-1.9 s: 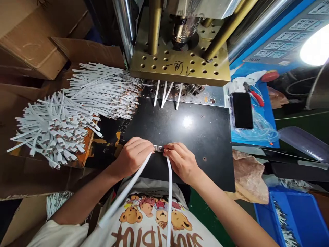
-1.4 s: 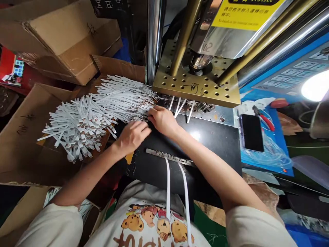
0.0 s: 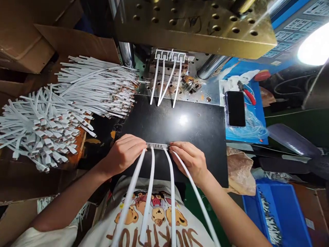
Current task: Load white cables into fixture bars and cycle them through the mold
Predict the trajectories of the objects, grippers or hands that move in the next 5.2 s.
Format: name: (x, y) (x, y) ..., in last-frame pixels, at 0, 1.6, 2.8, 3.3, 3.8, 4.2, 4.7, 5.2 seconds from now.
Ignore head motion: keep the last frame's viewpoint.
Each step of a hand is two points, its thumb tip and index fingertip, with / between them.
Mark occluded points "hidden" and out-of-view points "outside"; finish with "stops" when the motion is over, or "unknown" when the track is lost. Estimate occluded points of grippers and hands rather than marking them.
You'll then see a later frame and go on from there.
metal fixture bar: (171, 56) (188, 117) (167, 140) stops
bunch of four white cables: (166, 81) (205, 139) (170, 176) stops
bunch of four white cables: (160, 192) (160, 177) (165, 88) (163, 88) (164, 85) (165, 89) stops
white plastic molding runner: (171, 53) (192, 114) (169, 138) stops
left hand: (143, 150)/(147, 149) (140, 140)/(150, 133) (146, 69)/(151, 64) (148, 65)/(155, 58) unknown
right hand: (174, 152)/(168, 150) (213, 112)/(206, 120) (190, 62)/(184, 60) (189, 63)/(185, 56) (181, 64)/(173, 59) (198, 170)/(196, 158) (202, 175)/(196, 163) (204, 174)/(194, 162)

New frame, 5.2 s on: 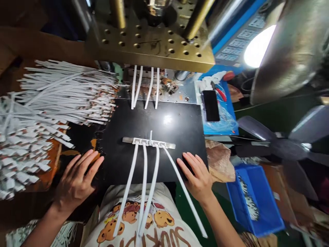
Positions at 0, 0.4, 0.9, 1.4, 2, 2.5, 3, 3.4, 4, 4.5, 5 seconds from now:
metal fixture bar: (149, 143) (149, 143) (149, 143) (150, 142) (148, 144) (147, 145) (147, 150) stops
bunch of four white cables: (150, 184) (150, 184) (150, 184) (152, 183) (148, 182) (148, 193) (129, 133) (86, 135) outside hidden hidden
white plastic molding runner: (151, 140) (151, 140) (151, 140) (152, 139) (230, 150) hidden hidden hidden hidden hidden hidden
left hand: (93, 173)/(104, 157) (92, 171)/(104, 157) (105, 175)/(109, 156) (129, 140)/(130, 144) (130, 145)/(133, 138) (143, 157)/(154, 155) (143, 133)/(136, 141) (115, 133)/(118, 131) outside (72, 125)/(81, 131) (116, 134)/(118, 138)
right hand: (189, 171)/(178, 160) (191, 171)/(180, 159) (187, 172)/(180, 160) (162, 140)/(158, 142) (241, 150)/(236, 145) (161, 161)/(150, 157) (142, 135)/(143, 141) (112, 139)/(123, 147) (100, 112)/(101, 111) (142, 115)/(147, 120) (167, 141)/(164, 141)

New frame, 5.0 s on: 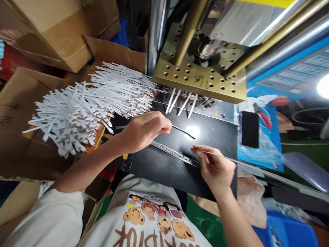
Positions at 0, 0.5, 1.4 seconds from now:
bunch of four white cables: hidden (166, 187) (181, 191)
left hand: (168, 129)/(169, 133) (172, 152)/(175, 152) (147, 125)/(148, 127)
right hand: (197, 150)/(195, 149) (184, 159)/(181, 157) (192, 135)/(190, 132)

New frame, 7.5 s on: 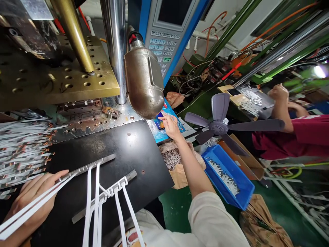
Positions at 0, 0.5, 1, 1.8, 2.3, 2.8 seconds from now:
metal fixture bar: hidden hidden (86, 169) (86, 107) hidden hidden
bunch of four white cables: hidden hidden (81, 202) (99, 129) (94, 126) (86, 127)
right hand: (164, 121)/(160, 120) (167, 119)/(164, 119) (166, 119)/(162, 120) (103, 105)/(97, 103) (100, 95)/(98, 95) (88, 101)/(80, 101)

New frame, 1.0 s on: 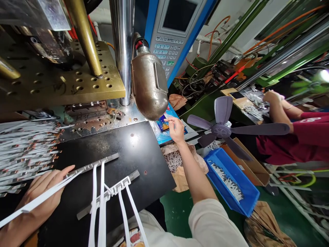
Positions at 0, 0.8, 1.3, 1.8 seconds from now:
metal fixture bar: (90, 167) (92, 107) hidden hidden
bunch of four white cables: (85, 199) (103, 129) (98, 125) (91, 126)
left hand: (65, 177)/(75, 166) (62, 120)/(73, 111) unknown
right hand: (169, 121)/(165, 121) (108, 105)/(103, 104) (105, 96)/(103, 96) (94, 102)/(86, 101)

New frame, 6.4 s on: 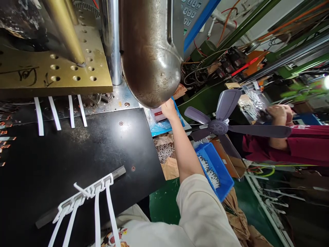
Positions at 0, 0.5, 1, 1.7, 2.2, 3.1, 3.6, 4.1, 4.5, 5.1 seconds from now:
metal fixture bar: (83, 196) (83, 196) (83, 196) (78, 189) (76, 191) (88, 187) stops
bunch of four white cables: (85, 223) (85, 223) (85, 223) outside outside outside hidden hidden hidden hidden
white plastic molding runner: (85, 191) (85, 191) (85, 191) (60, 161) (171, 155) hidden hidden hidden hidden hidden
right hand: (163, 97)/(157, 97) (170, 105)/(163, 107) (140, 141)/(136, 137) (70, 138)/(61, 145) (180, 152)/(179, 146) outside outside outside (83, 149)/(85, 149) (86, 200)/(89, 205)

